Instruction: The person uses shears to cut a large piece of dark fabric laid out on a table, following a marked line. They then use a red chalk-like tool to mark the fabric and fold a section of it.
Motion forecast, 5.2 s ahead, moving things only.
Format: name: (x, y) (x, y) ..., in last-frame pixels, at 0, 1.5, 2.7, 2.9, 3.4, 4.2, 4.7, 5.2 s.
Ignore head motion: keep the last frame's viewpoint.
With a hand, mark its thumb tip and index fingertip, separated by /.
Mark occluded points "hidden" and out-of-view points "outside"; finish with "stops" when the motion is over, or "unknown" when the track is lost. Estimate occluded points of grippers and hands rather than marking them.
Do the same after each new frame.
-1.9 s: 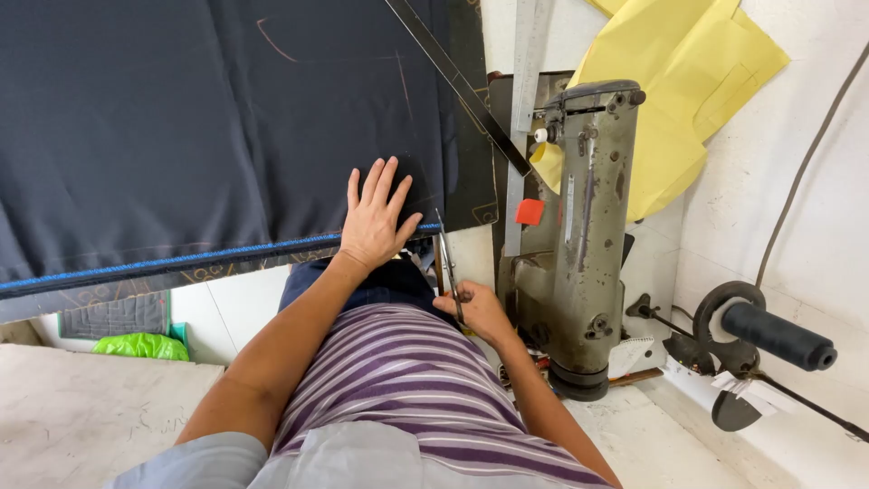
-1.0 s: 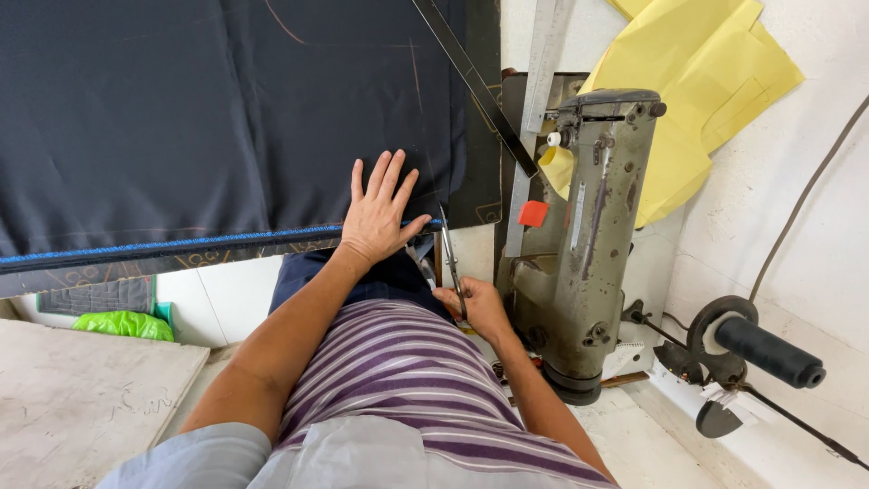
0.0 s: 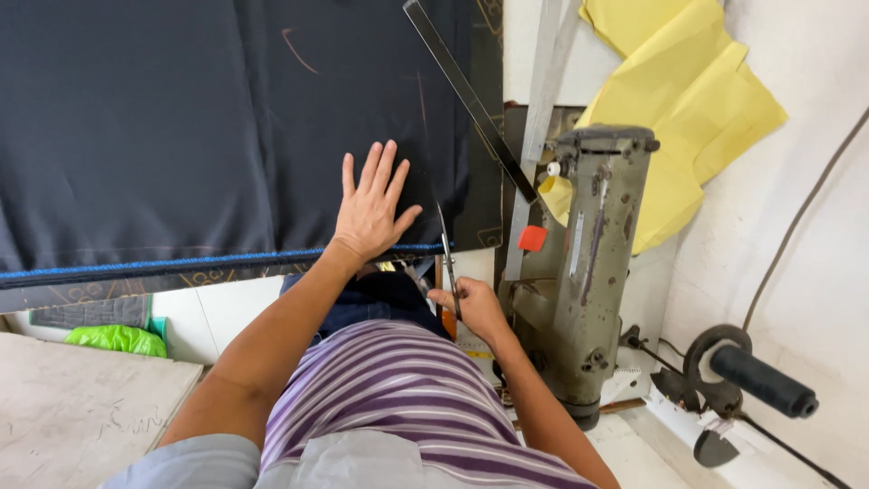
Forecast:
metal tailor's shears: (448, 258) (434, 192) (427, 147) (426, 140) (424, 137) (437, 225) (519, 104) (532, 63)
long black ruler: (471, 102) (471, 102) (471, 102) (471, 102) (471, 102) outside outside outside
left hand: (421, 206)/(408, 161) (421, 210)/(404, 156) (420, 211)/(403, 156) (420, 210)/(404, 156) (403, 180)/(396, 146) outside (396, 56)/(394, 41) (448, 150)/(445, 150)
right hand: (431, 292)/(456, 306) (408, 222)/(433, 239) (407, 179)/(422, 197) (404, 170)/(425, 192) (400, 165)/(428, 192) (410, 256)/(445, 276) (499, 164)/(555, 161) (547, 102)/(561, 83)

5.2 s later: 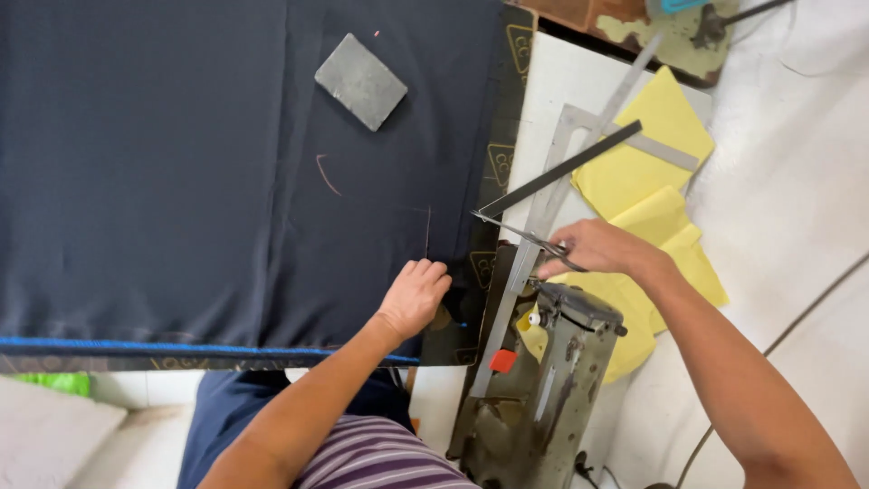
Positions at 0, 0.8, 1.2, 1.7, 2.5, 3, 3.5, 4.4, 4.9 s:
metal tailor's shears: (532, 238) (498, 221) (497, 223) (481, 222) (464, 219) (457, 217) (431, 214) (395, 208) (377, 215)
left hand: (447, 286)/(444, 284) (449, 285)/(443, 280) (448, 284)/(443, 282) (446, 284)/(441, 283) (427, 268)/(415, 256) (426, 267)/(414, 254) (425, 271)/(410, 255) (361, 244)/(309, 191) (361, 247)/(307, 192)
right hand: (542, 278)/(553, 256) (523, 255)/(520, 237) (523, 257)/(525, 240) (504, 258)/(505, 240) (486, 256)/(486, 242) (477, 254)/(484, 238) (451, 251)/(461, 234) (414, 246)/(425, 228) (389, 258)/(400, 244)

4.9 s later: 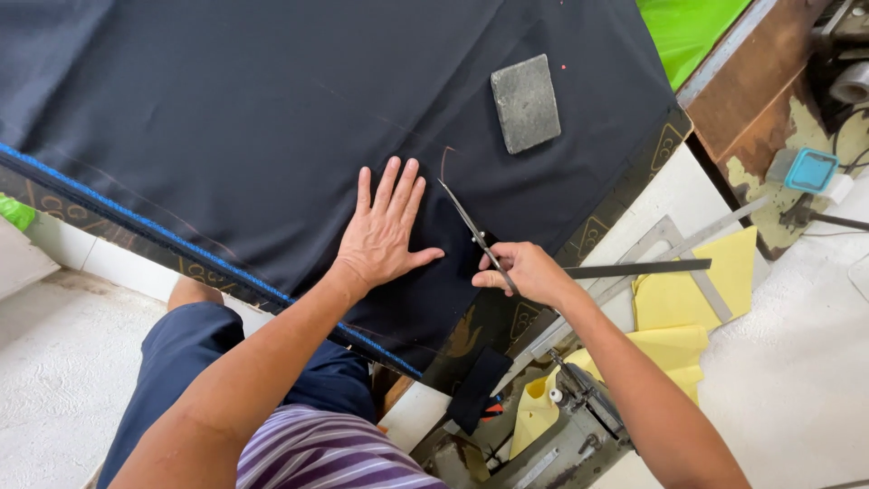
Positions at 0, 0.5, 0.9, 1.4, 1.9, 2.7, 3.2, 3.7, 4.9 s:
metal tailor's shears: (478, 236) (454, 228) (439, 223) (428, 220) (424, 223) (542, 254) (505, 391) (475, 422) (487, 409)
rectangular gray stone weight: (525, 103) (525, 103) (525, 103) (525, 103) (525, 103) (525, 103) (525, 103) (525, 103) (431, 242)
left hand: (444, 256)/(424, 178) (439, 255)/(422, 178) (434, 252)/(420, 179) (419, 245)/(420, 180) (419, 242)/(418, 182) (445, 259)/(423, 185) (409, 444)/(416, 427) (421, 404)/(415, 408) (435, 290)/(437, 241)
right hand: (471, 284)/(481, 272) (435, 264)/(445, 266) (416, 246)/(422, 260) (404, 234)/(404, 257) (404, 236)/(394, 262) (541, 304)/(545, 292) (493, 434)/(516, 435) (476, 467)/(497, 453) (486, 458)/(512, 438)

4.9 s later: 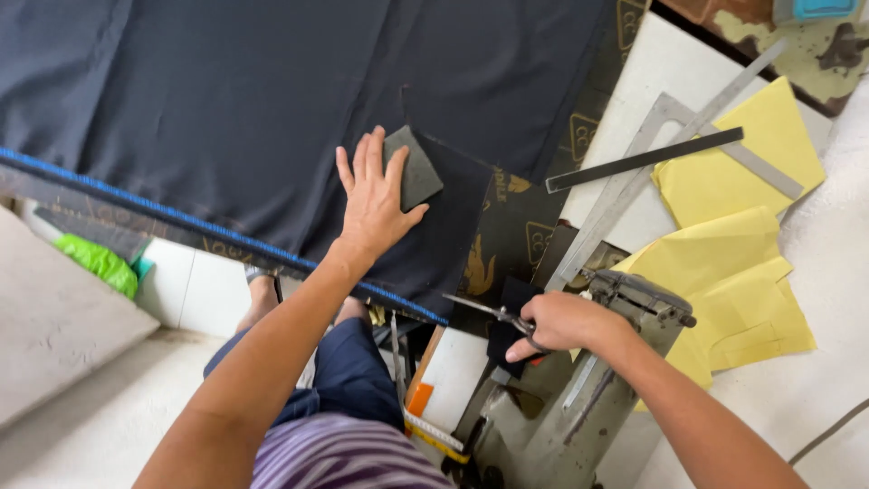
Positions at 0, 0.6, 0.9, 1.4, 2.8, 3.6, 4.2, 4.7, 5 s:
metal tailor's shears: (502, 315) (477, 309) (478, 308) (477, 301) (455, 303) (430, 300) (401, 298) (371, 295) (350, 287)
large dark navy fabric: (299, 109) (299, 109) (362, 170) (366, 177) (374, 172) (388, 167) (390, 154) (392, 145) (385, 133)
left hand: (421, 208)/(404, 151) (428, 298)/(438, 310) (424, 297)/(420, 307) (438, 300)/(418, 317) (440, 310)/(427, 326) (432, 316)/(426, 329) (437, 318)/(431, 329) (437, 319)/(436, 327) (428, 305)/(432, 312)
right hand: (508, 361)/(540, 344) (487, 355)/(504, 340) (489, 351)/(503, 333) (491, 344)/(499, 323) (469, 349)/(482, 327) (444, 344)/(457, 325) (412, 342)/(429, 327) (381, 335)/(400, 323) (352, 331)/(375, 313)

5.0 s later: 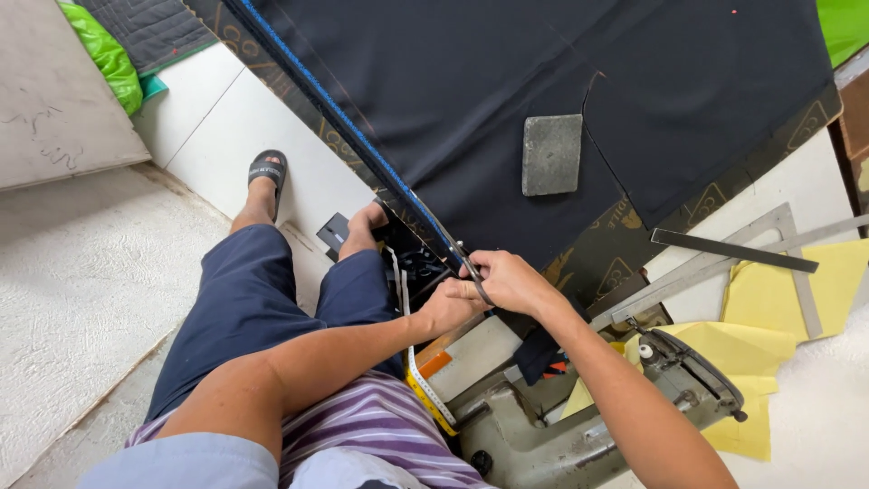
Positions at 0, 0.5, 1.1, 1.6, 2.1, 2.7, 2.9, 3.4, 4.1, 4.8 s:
metal tailor's shears: (456, 249) (436, 227) (439, 244) (414, 198) (411, 194) (388, 162) (371, 137) (355, 107) (312, 55) (293, 27)
large dark navy fabric: (516, 102) (524, 93) (524, 79) (528, 81) (505, 50) (475, 1) outside outside outside outside
left hand: (498, 291)/(493, 297) (492, 300)/(479, 307) (499, 289)/(488, 292) (496, 301)/(478, 313) (396, 185)/(382, 157) (373, 170)/(366, 165) (373, 172)/(366, 167) (368, 170)/(361, 173) (377, 177)/(367, 172) (335, 146)/(321, 143)
right hand: (448, 293)/(465, 282) (427, 268)/(441, 261) (434, 282)/(442, 284) (402, 240)/(422, 241) (399, 238)/(414, 238) (379, 209)/(396, 207) (357, 183)/(376, 179) (344, 157)/(366, 156) (298, 105)/(326, 109) (283, 79)/(313, 83)

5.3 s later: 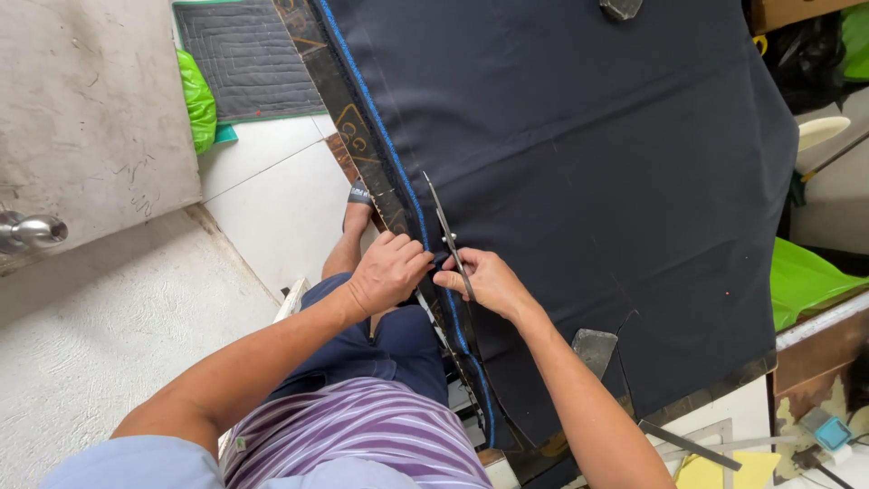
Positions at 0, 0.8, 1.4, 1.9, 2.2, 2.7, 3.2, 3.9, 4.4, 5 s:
metal tailor's shears: (449, 238) (436, 204) (414, 152) (402, 117) (400, 115) (388, 83) (377, 55) (369, 37) (365, 21) (432, 180)
large dark navy fabric: (577, 204) (571, 171) (562, 146) (559, 127) (558, 119) (552, 101) (535, 60) (533, 54) (535, 50) (570, 108)
left hand: (433, 265)/(426, 259) (433, 259)/(419, 258) (428, 256)/(421, 252) (427, 252)/(420, 250) (426, 249)/(418, 248) (428, 248)/(414, 243) (361, 90)/(358, 67) (360, 93)/(358, 68) (361, 93)/(359, 69) (354, 83)/(356, 47)
right hand: (432, 279)/(446, 274) (420, 243)/(436, 242) (395, 189)/(414, 196) (381, 152)/(400, 164) (381, 154)/(403, 164) (374, 124)/(397, 134) (362, 92)/(380, 106) (354, 80)/(377, 91) (351, 60)/(379, 76) (411, 220)/(419, 227)

